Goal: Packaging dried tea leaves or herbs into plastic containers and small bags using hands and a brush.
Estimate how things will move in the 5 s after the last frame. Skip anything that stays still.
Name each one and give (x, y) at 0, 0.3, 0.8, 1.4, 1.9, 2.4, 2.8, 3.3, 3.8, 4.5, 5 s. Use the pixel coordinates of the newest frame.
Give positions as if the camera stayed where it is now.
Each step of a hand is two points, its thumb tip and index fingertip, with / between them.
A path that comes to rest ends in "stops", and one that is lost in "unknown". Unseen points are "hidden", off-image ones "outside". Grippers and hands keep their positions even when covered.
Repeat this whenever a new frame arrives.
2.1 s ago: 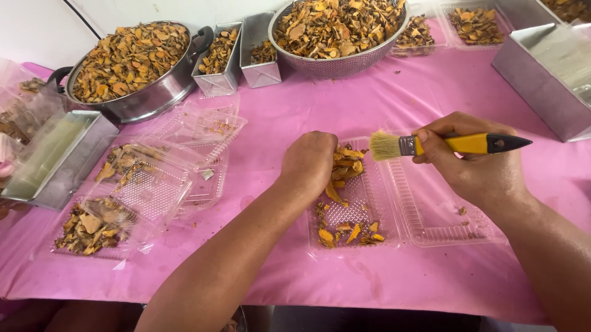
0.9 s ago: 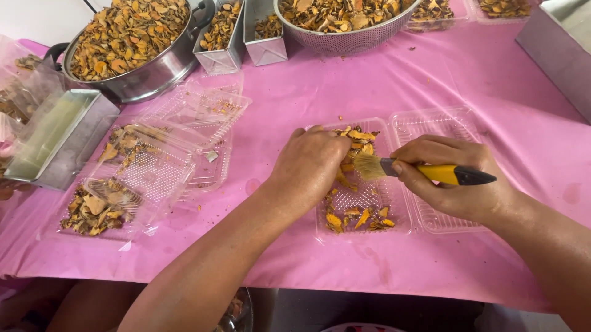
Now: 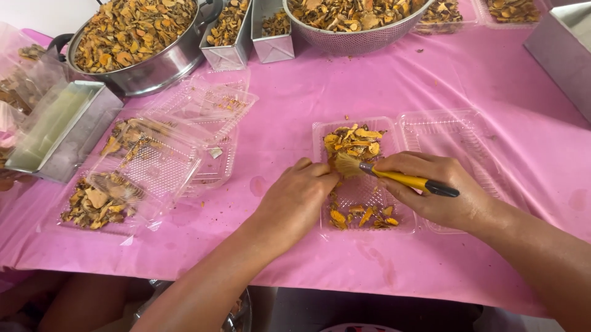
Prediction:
yellow-handled brush: (395, 177) (397, 176) (395, 177) (395, 174) (395, 178) (395, 177) (395, 176) (403, 174) (448, 181) (464, 174) (465, 175)
left hand: (320, 190)/(337, 189) (326, 198)/(335, 198) (342, 222)/(345, 224) (363, 210)/(369, 215) (363, 218)/(383, 224) (359, 224)/(376, 222) (358, 220)/(374, 223) (351, 219)/(341, 221) (356, 185)/(364, 178) (350, 168)/(354, 166) (348, 142)/(346, 145)
right hand: (384, 181)/(375, 171) (382, 178)/(376, 170) (379, 177)/(372, 168) (379, 175)/(375, 170) (379, 178)/(375, 174) (380, 178)/(375, 172) (379, 179)/(374, 172) (387, 177)/(381, 167) (416, 178)/(411, 171) (428, 177)/(420, 174) (431, 170)/(423, 172)

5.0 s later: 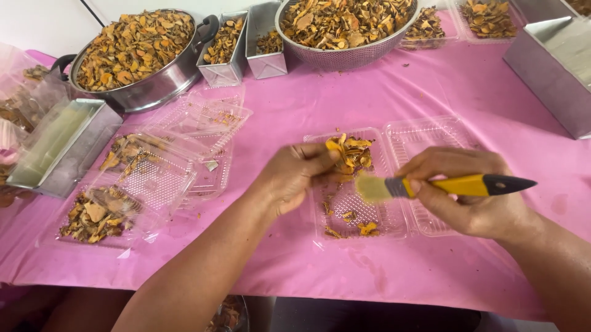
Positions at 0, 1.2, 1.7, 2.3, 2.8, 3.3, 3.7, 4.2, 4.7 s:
yellow-handled brush: (445, 186) (411, 183) (406, 187) (403, 189) (402, 191) stops
clear plastic clamshell container: (395, 180) (395, 180) (395, 180) (381, 179) stops
dried orange herb slices: (350, 154) (331, 162) stops
left hand: (338, 156)/(336, 159) (319, 166)/(324, 168) (316, 222)/(326, 224) (317, 235)/(324, 251) (338, 230)/(344, 239) (348, 229)/(373, 235) (320, 226)/(357, 237) (311, 237)/(321, 240) (312, 227)/(321, 236)
right hand: (414, 182)/(407, 184) (390, 181)/(387, 185) (388, 183)/(386, 191) (389, 186)/(387, 192) (388, 186)/(388, 196) (389, 188)/(386, 195) (386, 189)/(386, 199) stops

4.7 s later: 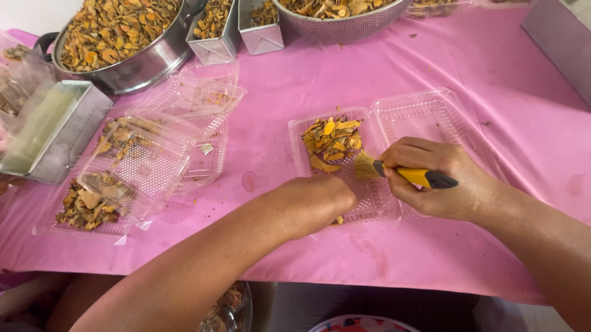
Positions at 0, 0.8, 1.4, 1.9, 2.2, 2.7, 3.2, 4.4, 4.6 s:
yellow-handled brush: (406, 173) (404, 173) (402, 175) (403, 176) (440, 158) (438, 168) (439, 154) (417, 159) (416, 160)
left hand: (312, 209)/(322, 218) (309, 207)/(314, 223) (327, 213)/(321, 202) (311, 205)/(315, 219) (344, 186)/(349, 190) (341, 162)/(347, 164) (341, 160)/(345, 166) (341, 202)/(332, 204) (317, 203)/(323, 208)
right hand: (389, 169)/(388, 177) (388, 169)/(385, 175) (383, 171)/(380, 173) (386, 173)/(383, 178) (407, 153)/(401, 154) (406, 164)/(395, 164) (412, 154)/(405, 164) (397, 154)/(395, 162) (396, 155)/(395, 164)

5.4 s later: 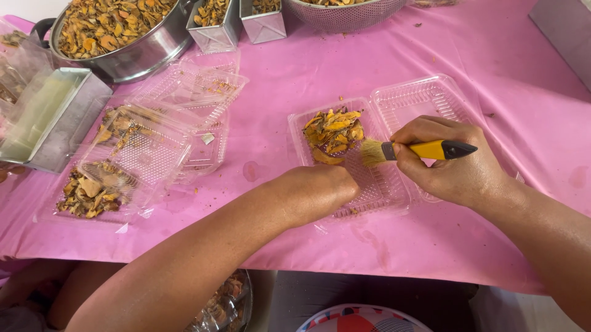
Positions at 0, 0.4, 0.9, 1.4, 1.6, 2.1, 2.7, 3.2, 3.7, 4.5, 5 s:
yellow-handled brush: (418, 150) (425, 148) (460, 139) (445, 136) (438, 146) (393, 163) (459, 148) (492, 139) (485, 100) (451, 81) (485, 86)
clear plastic clamshell container: (388, 148) (388, 148) (388, 148) (389, 147) (389, 148) (395, 154) (364, 147) (381, 130) (373, 123) (364, 121) (361, 124)
dried orange herb slices: (332, 133) (332, 133) (338, 138) (407, 157) stops
left hand: (324, 200)/(327, 206) (321, 195)/(328, 201) (352, 117)/(353, 108) (323, 110)/(349, 107) (307, 115)/(332, 106) (294, 123)/(304, 115) (314, 257)/(315, 257) (387, 281)/(386, 275) (428, 224)/(429, 226) (455, 195)/(452, 200) (457, 196)/(452, 199)
right hand: (400, 147)/(397, 153) (400, 143)/(398, 149) (423, 133)/(416, 127) (411, 130)/(409, 131) (403, 145)/(398, 145) (372, 168)/(367, 166) (438, 158)/(426, 145) (480, 141)/(472, 127) (462, 107)/(459, 102) (436, 90)/(429, 86) (459, 105)/(453, 99)

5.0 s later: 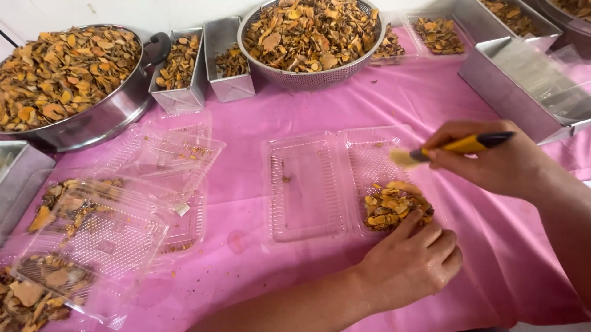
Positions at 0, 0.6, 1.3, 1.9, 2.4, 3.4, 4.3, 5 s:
yellow-handled brush: (452, 148) (435, 158) (415, 160) (310, 216) stops
small clear plastic bag: hidden hidden hidden hidden (533, 72) (380, 161) (382, 160) (345, 169)
left hand: (450, 250)/(445, 254) (448, 254)/(444, 259) (440, 246)/(440, 254) (451, 258)/(452, 263) (452, 225)/(419, 226) (375, 203)/(383, 111) (389, 200)/(378, 127) (337, 192)/(340, 131)
right hand: (431, 163)/(425, 157) (424, 162)/(420, 165) (387, 170)/(378, 162) (396, 139)/(371, 132) (541, 95)/(566, 86) (394, 134)/(391, 135) (372, 178)/(358, 148) (398, 211)/(378, 205)

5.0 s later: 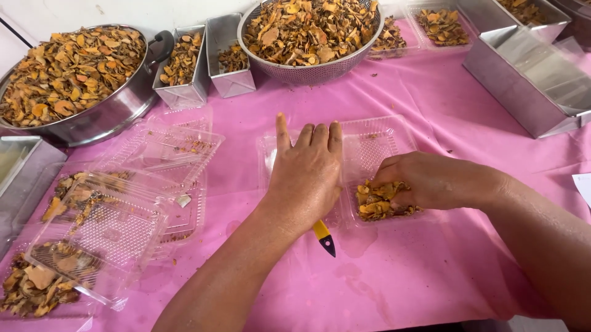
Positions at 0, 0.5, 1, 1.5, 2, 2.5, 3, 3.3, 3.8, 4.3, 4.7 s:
small clear plastic bag: (340, 161) (350, 156) (350, 158) (363, 161) (361, 157) (358, 152) (308, 127) (318, 126) (348, 149) (353, 149) (354, 150)
left hand: (333, 185)/(333, 124) (352, 191)/(337, 120) (360, 192)/(336, 124) (363, 190)/(353, 132) (377, 180)/(353, 121) (387, 177)/(360, 121) (300, 110)/(321, 84) (339, 147)/(333, 78) (351, 180)/(342, 117) (358, 175)/(351, 127) (367, 178)/(356, 117)
right hand: (393, 203)/(374, 198) (386, 185)/(370, 179) (392, 160)/(377, 156) (378, 161)/(374, 151) (377, 156)/(366, 147) (385, 134)/(379, 122) (372, 201)/(356, 177) (373, 185)/(365, 181) (386, 134)/(386, 123) (376, 152)/(363, 141) (380, 142)/(375, 132)

